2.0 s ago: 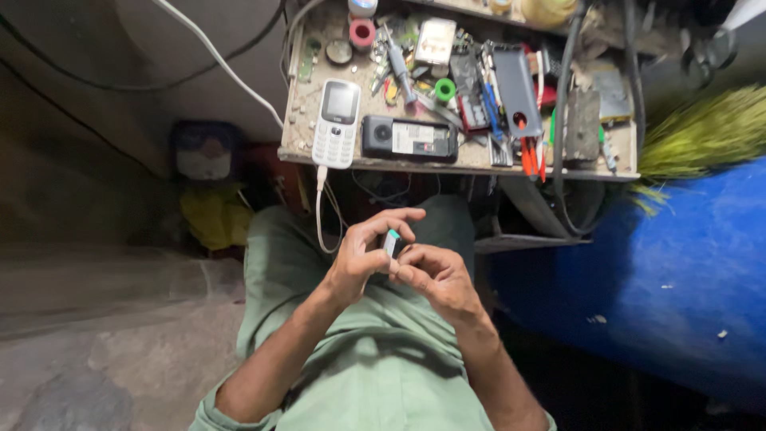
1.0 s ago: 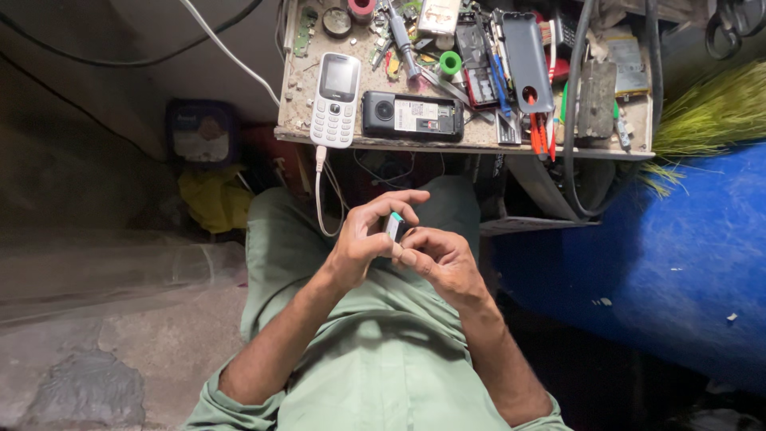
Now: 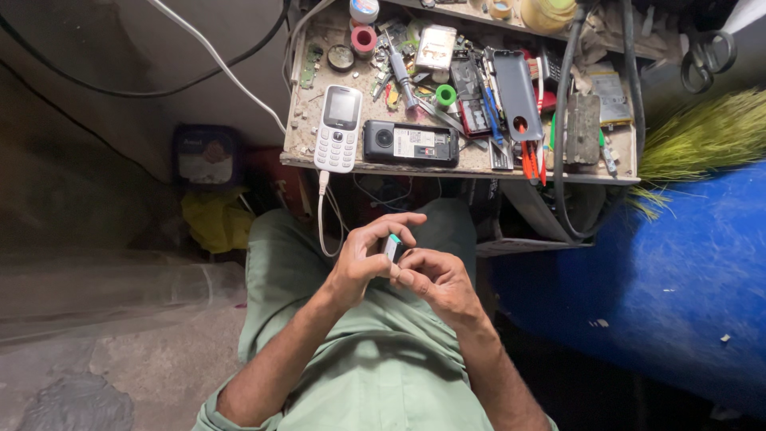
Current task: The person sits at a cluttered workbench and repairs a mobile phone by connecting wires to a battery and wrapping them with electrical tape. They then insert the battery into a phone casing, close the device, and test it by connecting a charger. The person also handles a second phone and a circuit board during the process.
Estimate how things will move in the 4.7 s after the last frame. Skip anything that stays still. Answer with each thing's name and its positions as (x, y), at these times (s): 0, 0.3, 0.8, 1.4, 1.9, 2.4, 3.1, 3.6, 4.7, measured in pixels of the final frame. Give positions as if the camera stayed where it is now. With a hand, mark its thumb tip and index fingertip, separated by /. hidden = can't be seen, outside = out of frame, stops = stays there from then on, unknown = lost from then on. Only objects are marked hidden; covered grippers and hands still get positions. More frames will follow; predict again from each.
green and white phone battery: (393, 248) (393, 248) (393, 249) (393, 249) (393, 249) (393, 249) (393, 250) (360, 231) (425, 244)
stripped cable with red and green wires: (397, 266) (398, 266) (398, 266) (397, 267) (398, 267) (398, 267) (398, 267) (399, 247) hidden
left hand: (387, 268)/(407, 247) (388, 268)/(408, 247) (386, 268)/(407, 248) (385, 268)/(407, 248) (386, 268)/(406, 248) (387, 268)/(405, 247) (387, 269)/(406, 248) (363, 229)/(373, 214) (417, 250)/(420, 231)
right hand: (403, 276)/(398, 277) (404, 277)/(398, 278) (403, 277)/(398, 278) (404, 277)/(397, 279) (403, 277)/(398, 280) (403, 277)/(398, 279) (403, 277)/(398, 280) (431, 236)/(419, 233) (424, 252)/(418, 241)

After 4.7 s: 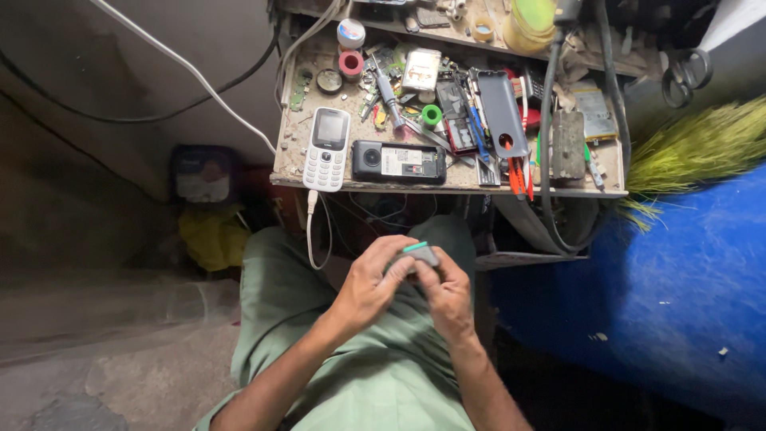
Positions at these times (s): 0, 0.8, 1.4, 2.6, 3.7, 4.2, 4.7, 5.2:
green and white phone battery: (419, 255) (449, 262) (454, 265) (509, 292) (450, 273) (470, 285) (474, 285) (467, 287)
stripped cable with red and green wires: hidden hidden hidden hidden (420, 269) (422, 273) (437, 274) (434, 277)
left hand: (411, 261)/(414, 243) (413, 188)/(413, 155) (432, 219)/(432, 192) (392, 252)/(386, 251) (414, 273)/(418, 271) (405, 258)/(410, 266) (423, 290)/(438, 264) (420, 291)/(429, 267)
right hand: (419, 262)/(413, 252) (454, 254)/(442, 250) (457, 258)/(448, 254) (507, 287)/(503, 281) (431, 275)/(431, 259) (460, 273)/(455, 267) (462, 275)/(457, 268) (458, 275)/(452, 272)

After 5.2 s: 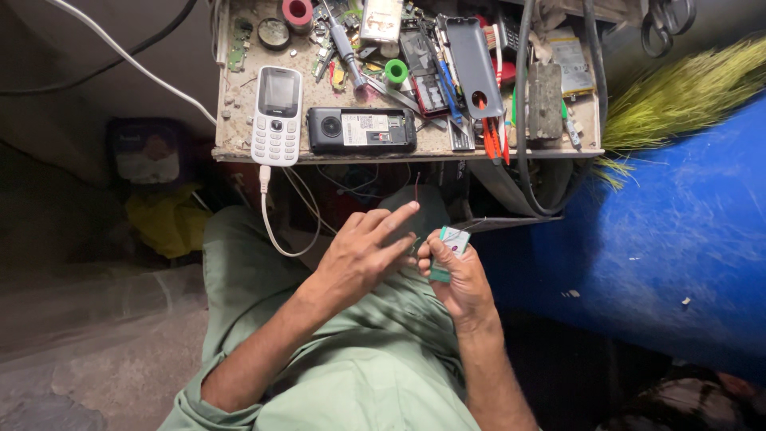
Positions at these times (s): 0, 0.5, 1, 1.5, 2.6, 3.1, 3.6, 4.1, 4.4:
green and white phone battery: (448, 253) (451, 258) (414, 257) (418, 255) (414, 259) (434, 249) (433, 248) (457, 249) (477, 244)
stripped cable with red and green wires: (414, 245) (398, 233) (408, 217) (394, 211) (396, 220) (402, 227) (386, 221) (387, 211) (393, 216)
left hand: (400, 261)/(409, 236) (398, 232)/(407, 230) (407, 223)/(406, 200) (402, 224)/(408, 220) (398, 231)/(404, 233) (394, 239)/(399, 233) (386, 228)/(388, 229) (385, 224)/(389, 226) (391, 227)/(398, 219)
right hand: (438, 242)/(432, 239) (438, 247)/(432, 244) (399, 248)/(397, 243) (402, 246)/(401, 240) (399, 250)/(394, 244) (420, 239)/(414, 241) (419, 237)/(417, 239) (450, 233)/(444, 229) (467, 231)/(468, 224)

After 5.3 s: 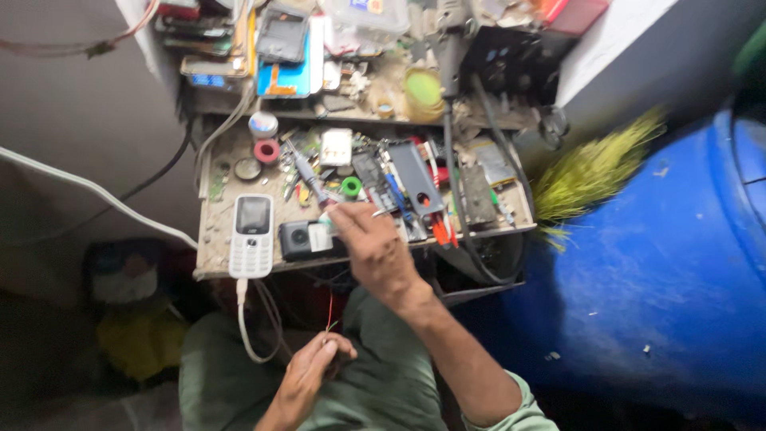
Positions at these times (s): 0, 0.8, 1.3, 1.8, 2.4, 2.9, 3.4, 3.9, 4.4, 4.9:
stripped cable with red and green wires: (327, 333) (319, 340) (313, 344) (306, 348) (309, 359) (298, 366) (320, 375) (327, 377) (320, 363) (318, 363)
roll of black electrical tape: hidden outside outside (494, 93) (359, 340) (348, 351) (362, 348) (366, 346) (365, 352) (365, 354)
left hand: (330, 345)/(345, 352) (333, 344)/(342, 333) unknown
right hand: (347, 230)/(334, 207) (538, 51)/(540, 41) outside unknown

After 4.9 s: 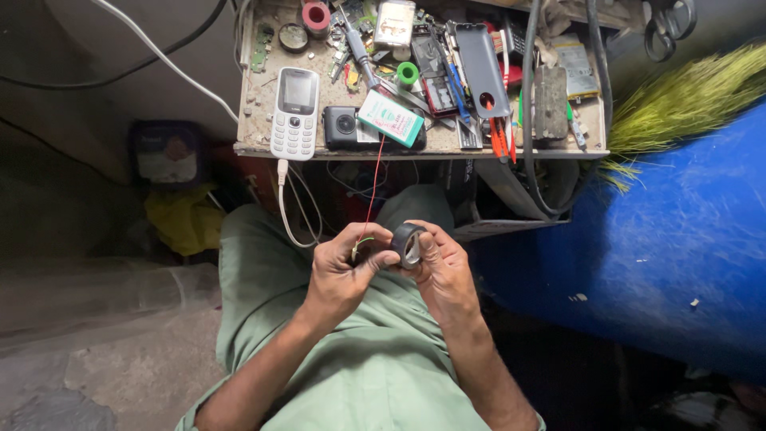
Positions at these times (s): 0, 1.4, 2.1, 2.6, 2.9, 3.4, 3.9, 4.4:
stripped cable with red and green wires: (356, 248) (376, 253) (380, 243) (376, 247) (377, 251) (359, 301) (355, 308) (354, 302)
roll of black electrical tape: (408, 244) (413, 249) (407, 254) (403, 257) (393, 268) (374, 336) (373, 339) (379, 337)
gray-handled scissors: (668, 25) (668, 25) (668, 25) (668, 25) (668, 25) (668, 25) (692, 86) (514, 311)
left hand: (393, 256)/(387, 243) (394, 258)/(389, 238) (387, 253)/(384, 236) (384, 257)/(383, 247) (383, 253)/(382, 244) (375, 313)/(375, 307) (372, 316)/(372, 317) (374, 311)/(375, 313)
right hand: (430, 237)/(409, 227) (434, 239)/(413, 232) (422, 242)/(399, 251) (416, 248)/(393, 260) (401, 258)/(378, 274) (679, 59)/(705, 48) (705, 113)/(703, 117) (549, 338)/(523, 302)

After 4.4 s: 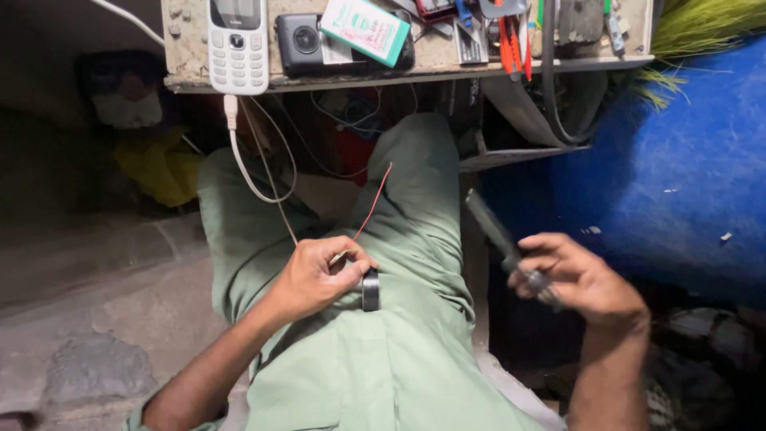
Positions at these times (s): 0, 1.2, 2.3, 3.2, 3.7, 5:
stripped cable with red and green wires: (342, 254) (343, 252) (339, 230) (357, 162) (356, 136) (385, 215)
roll of black electrical tape: (371, 290) (367, 299) (379, 251) (420, 153) outside outside
gray-handled scissors: (517, 257) (463, 288) outside outside stops
small piece of black tape: hidden hidden hidden hidden (401, 132) (402, 174)
left hand: (364, 263)/(366, 265) (369, 273)/(366, 280) (368, 243)/(368, 190) (402, 159)/(353, 95) (374, 159)/(392, 134) (377, 194)/(395, 168)
right hand: (554, 286)/(527, 248) (495, 306)/(460, 273) outside (427, 189)/(424, 171) (496, 18)/outside (417, 168)/(413, 176)

